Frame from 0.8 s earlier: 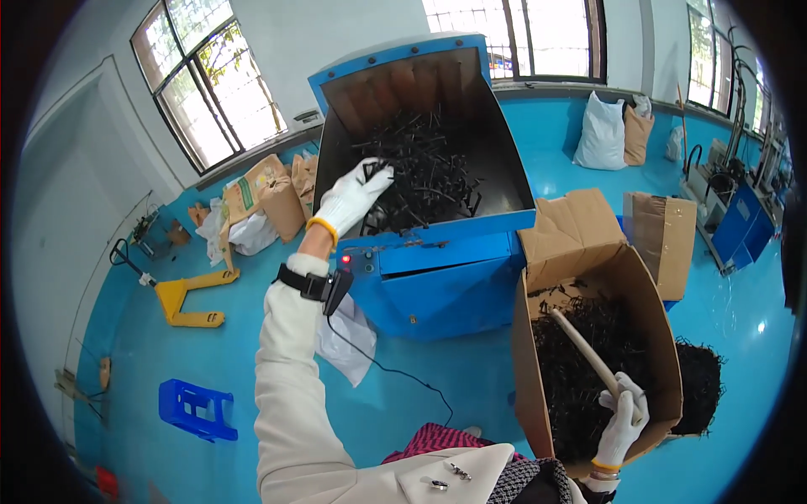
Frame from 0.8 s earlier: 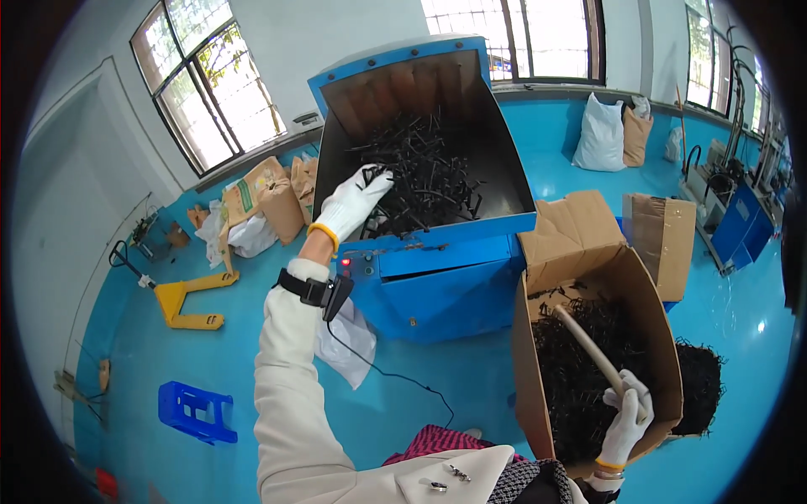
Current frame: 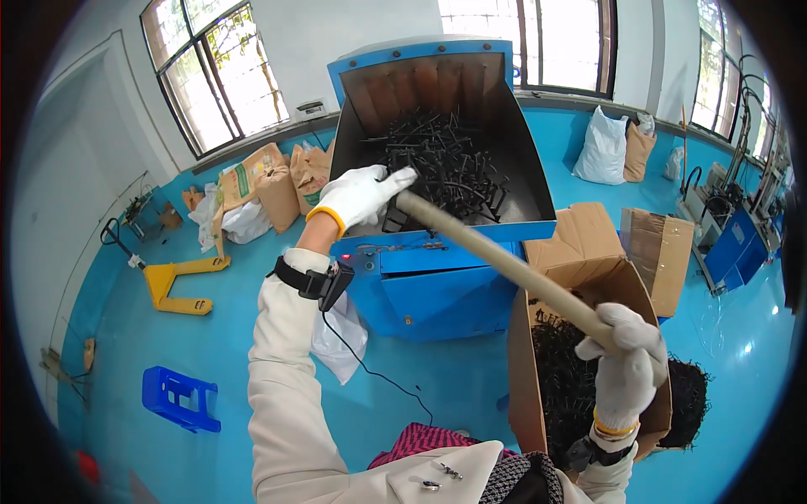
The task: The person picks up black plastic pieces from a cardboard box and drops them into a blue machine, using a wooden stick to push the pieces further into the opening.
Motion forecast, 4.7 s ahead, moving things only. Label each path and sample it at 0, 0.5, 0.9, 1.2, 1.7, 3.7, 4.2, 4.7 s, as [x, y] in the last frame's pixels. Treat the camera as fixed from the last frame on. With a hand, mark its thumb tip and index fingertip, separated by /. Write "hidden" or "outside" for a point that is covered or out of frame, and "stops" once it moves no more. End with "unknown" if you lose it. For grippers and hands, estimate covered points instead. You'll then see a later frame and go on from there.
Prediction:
wooden stick: [530, 280] [537, 264] [629, 369] [571, 436] [577, 436] [625, 474] [621, 478] [607, 473]
left hand: [410, 177]/[376, 172] [397, 204]/[373, 203] [406, 188]/[398, 206] [409, 196]/[398, 221] [411, 186]/[399, 213] [386, 174]/[370, 185] unknown
right hand: [644, 349]/[623, 325] [650, 325]/[628, 312] [665, 411]/[659, 399] [593, 435]/[588, 435] [608, 432]/[598, 434] [644, 469]/[634, 470] [627, 465]/[620, 470] [608, 463]/[605, 469]

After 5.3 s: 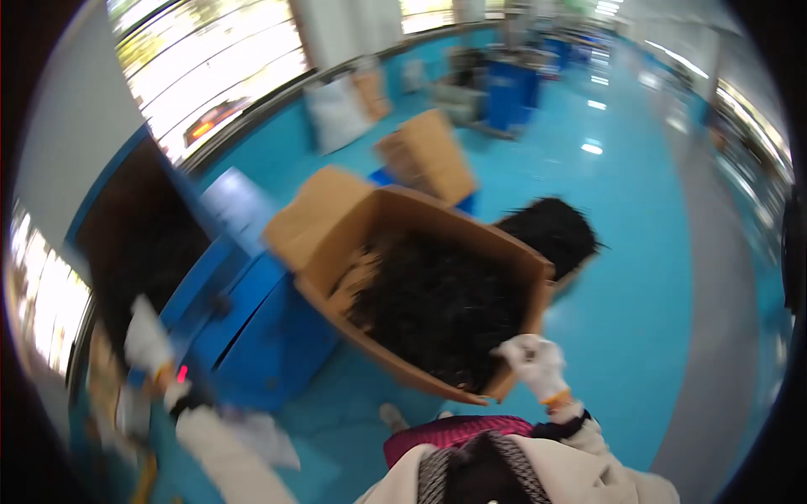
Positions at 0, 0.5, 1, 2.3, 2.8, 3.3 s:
wooden stick: [517, 362] [515, 348] [526, 347] [491, 365] [501, 350] [492, 362]

